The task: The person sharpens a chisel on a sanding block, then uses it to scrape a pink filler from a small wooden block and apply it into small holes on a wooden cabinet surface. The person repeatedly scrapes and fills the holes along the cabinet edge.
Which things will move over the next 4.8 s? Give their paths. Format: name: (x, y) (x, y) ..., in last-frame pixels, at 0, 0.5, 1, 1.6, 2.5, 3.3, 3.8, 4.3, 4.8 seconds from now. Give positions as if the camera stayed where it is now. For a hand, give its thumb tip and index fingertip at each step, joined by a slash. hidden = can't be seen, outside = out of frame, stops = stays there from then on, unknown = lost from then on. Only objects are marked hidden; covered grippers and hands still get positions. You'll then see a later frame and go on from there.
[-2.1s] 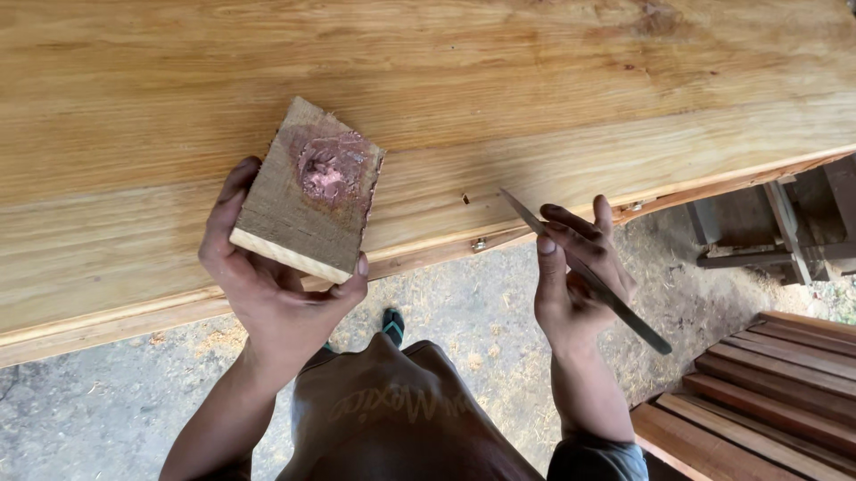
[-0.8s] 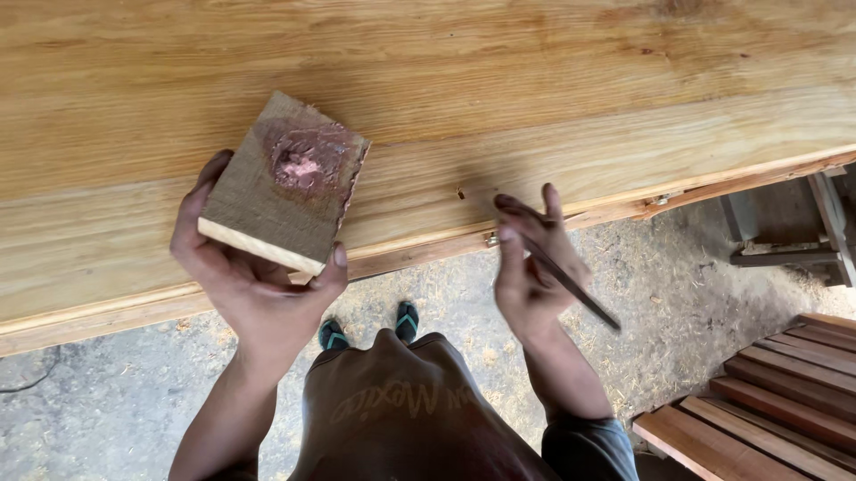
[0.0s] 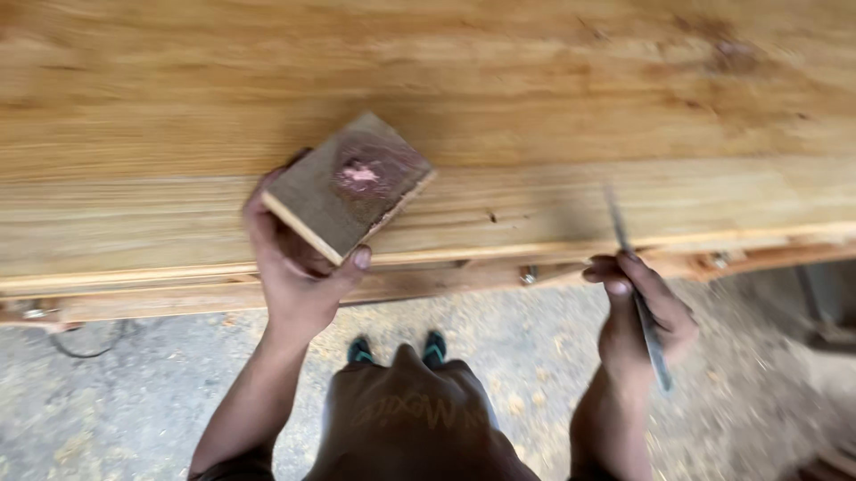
small wooden block with pink filler: (349, 187) (260, 137) (152, 213) (109, 253) (163, 175) (156, 183) (159, 189) (162, 190) (163, 198)
thin pointed metal blade: (638, 290) (633, 259) (541, 245) (536, 211) (491, 231) (498, 208) (562, 216) (577, 198) (566, 190)
left hand: (360, 247)/(279, 177) (231, 181)/(206, 153) (205, 290)/(76, 250) (137, 342)/(49, 299) (216, 257)/(71, 240) (215, 266)/(72, 247) (208, 266)/(80, 249) (227, 272)/(86, 263) (234, 282)/(84, 282)
right hand: (615, 273)/(622, 255) (598, 288)/(651, 223) (550, 264)/(565, 224) (537, 213)/(548, 197) (476, 235)/(473, 215) (463, 198)/(427, 194) (532, 225)/(532, 214) (552, 206)/(534, 215) (532, 206)/(515, 209)

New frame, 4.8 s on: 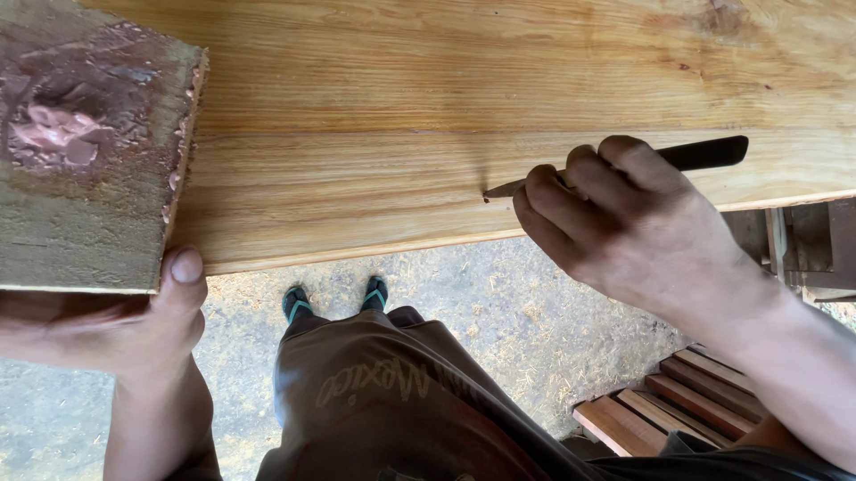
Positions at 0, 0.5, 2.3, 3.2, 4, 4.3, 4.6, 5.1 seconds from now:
small wooden block with pink filler: (83, 152) (121, 176) (122, 175) (124, 182) (124, 158) (115, 156) (126, 160) (144, 149)
thin pointed metal blade: (615, 171) (653, 203) (613, 209) (600, 188) (658, 178) (740, 223) (617, 312) (594, 256)
left hand: (198, 264)/outside (239, 257)/(156, 206) (227, 254)/(162, 224) (253, 258)/(125, 187) (258, 250)/outside (232, 239)/outside (231, 240)/outside (250, 238)/(42, 239)
right hand: (570, 185)/(551, 187) (614, 209)/(603, 188) (563, 210)/(580, 223) (578, 182)/(593, 211) (645, 214)/(630, 174) (730, 226)/(750, 216) (596, 294)/(611, 280) (579, 246)/(577, 228)

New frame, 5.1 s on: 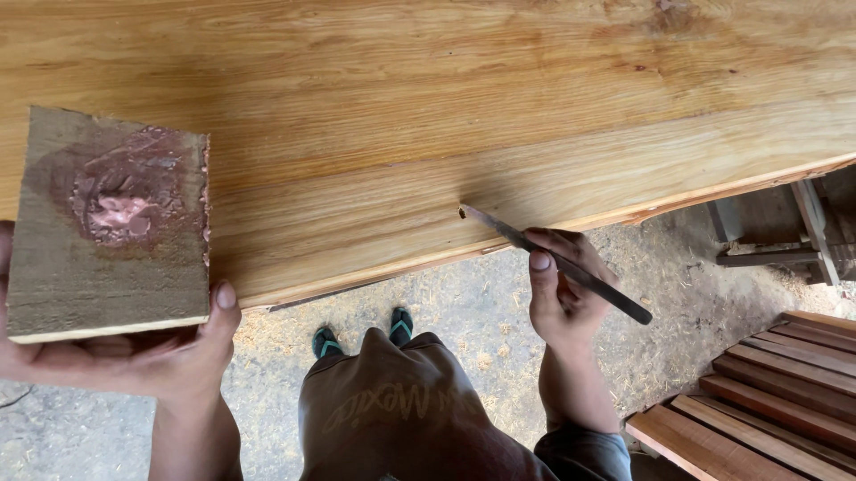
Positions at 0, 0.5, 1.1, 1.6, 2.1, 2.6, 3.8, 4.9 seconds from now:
small wooden block with pink filler: (114, 224) (156, 199) (192, 184) (184, 199) (142, 206) (197, 179) (75, 223) (178, 177)
thin pointed metal blade: (556, 261) (598, 238) (603, 209) (613, 202) (601, 198) (578, 218) (381, 293) (451, 292)
left hand: (224, 287)/(27, 316) (254, 271)/(65, 301) (274, 252)/(108, 267) (268, 262)/(111, 276) (226, 280)/(69, 315) (275, 251)/(124, 249) (205, 277)/outside (281, 249)/(77, 215)
right hand: (540, 253)/(538, 236) (586, 238)/(582, 221) (594, 205)/(579, 193) (597, 196)/(583, 188) (579, 198)/(575, 185) (554, 208)/(554, 197) (388, 285)/(381, 250) (454, 251)/(455, 244)

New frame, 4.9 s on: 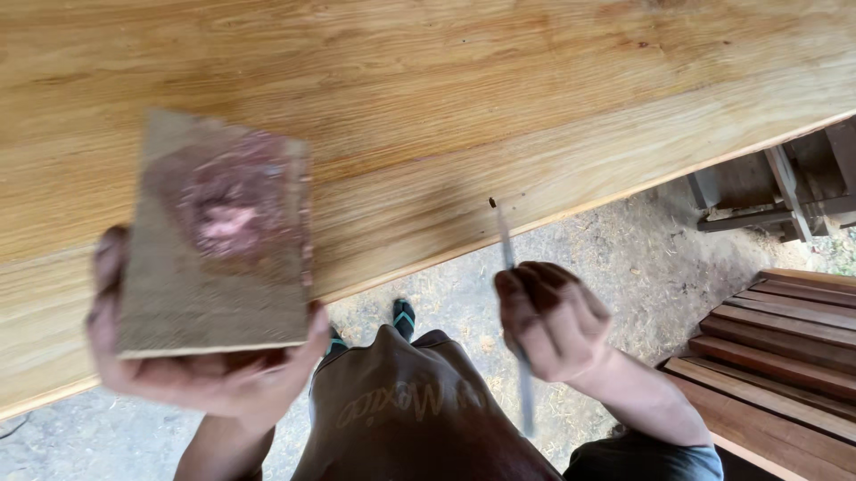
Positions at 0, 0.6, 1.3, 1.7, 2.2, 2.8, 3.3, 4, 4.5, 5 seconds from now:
small wooden block with pink filler: (218, 240) (352, 179) (349, 183) (347, 186) (347, 181) (356, 173) (345, 175) (346, 177) (348, 174) (348, 181)
thin pointed metal blade: (516, 318) (506, 292) (505, 285) (591, 292) (592, 259) (587, 268) (623, 271) (561, 257) (595, 265) (624, 259)
left hand: (334, 298)/(116, 318) (410, 252)/(278, 202) (404, 254)/(275, 216) (405, 255)/(276, 210) (397, 246)/(280, 217) (400, 245)/(295, 194) (399, 244)/(275, 212) (397, 244)/(283, 212) (399, 243)/(289, 212) (393, 245)/(289, 219)
right hand: (513, 272)/(515, 265) (500, 261)/(500, 248) (503, 242)/(506, 235) (568, 266)/(560, 254) (575, 244)/(565, 232) (569, 251)/(578, 231) (597, 250)/(596, 226) (555, 228)/(565, 209) (579, 246)/(581, 229) (600, 242)/(589, 230)

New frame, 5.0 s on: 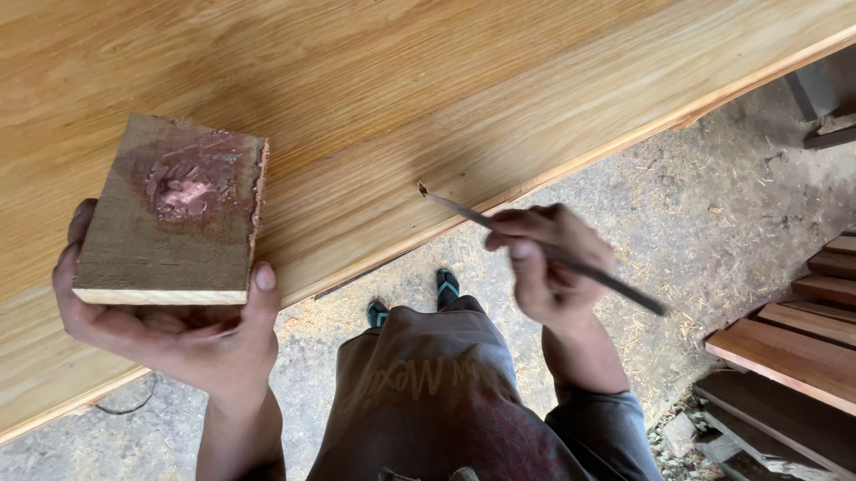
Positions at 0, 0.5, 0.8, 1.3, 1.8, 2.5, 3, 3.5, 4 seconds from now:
small wooden block with pink filler: (175, 214) (189, 226) (196, 231) (192, 227) (192, 212) (189, 201) stops
thin pointed metal blade: (546, 250) (575, 229) (531, 267) (545, 259) (498, 292) (504, 275) (509, 276) stops
left hand: (268, 266)/(80, 272) (278, 274)/(97, 284) (287, 274)/(100, 291) (286, 273)/(95, 291) (282, 263)/(98, 270) (281, 259)/(102, 262) (282, 259)/(97, 263) stops
right hand: (513, 233)/(504, 219) (544, 222)/(541, 208) (511, 256)/(512, 242) (523, 247)/(521, 236) (489, 276)/(483, 269) (489, 261)/(487, 243) stops

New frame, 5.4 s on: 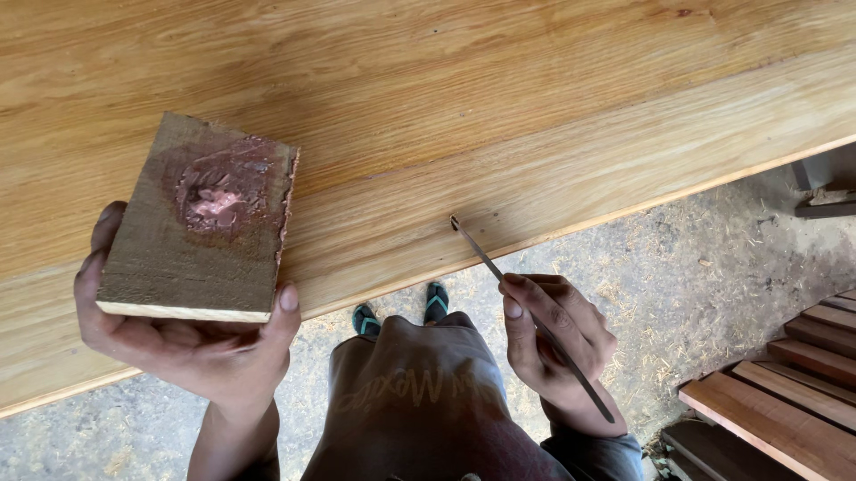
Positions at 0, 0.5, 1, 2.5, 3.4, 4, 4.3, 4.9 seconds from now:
small wooden block with pink filler: (201, 219) (209, 213) (179, 230) (173, 240) (165, 222) (182, 225) (180, 223) (195, 219)
thin pointed metal blade: (534, 318) (538, 316) (534, 337) (510, 359) (454, 332) (482, 330) (503, 341) (481, 329)
left hand: (292, 282)/(99, 279) (296, 281)/(107, 274) (278, 285)/(77, 280) (283, 292)/(57, 308) (266, 288)/(33, 266) (278, 297)/(52, 270) (282, 285)/(57, 274) (292, 283)/(76, 273)
right hand: (512, 295)/(515, 282) (513, 296)/(512, 284) (503, 300)/(498, 286) (492, 320)/(500, 307) (453, 292)/(456, 283) (472, 282)/(473, 274) (480, 299)/(486, 288) (471, 288)/(473, 279)

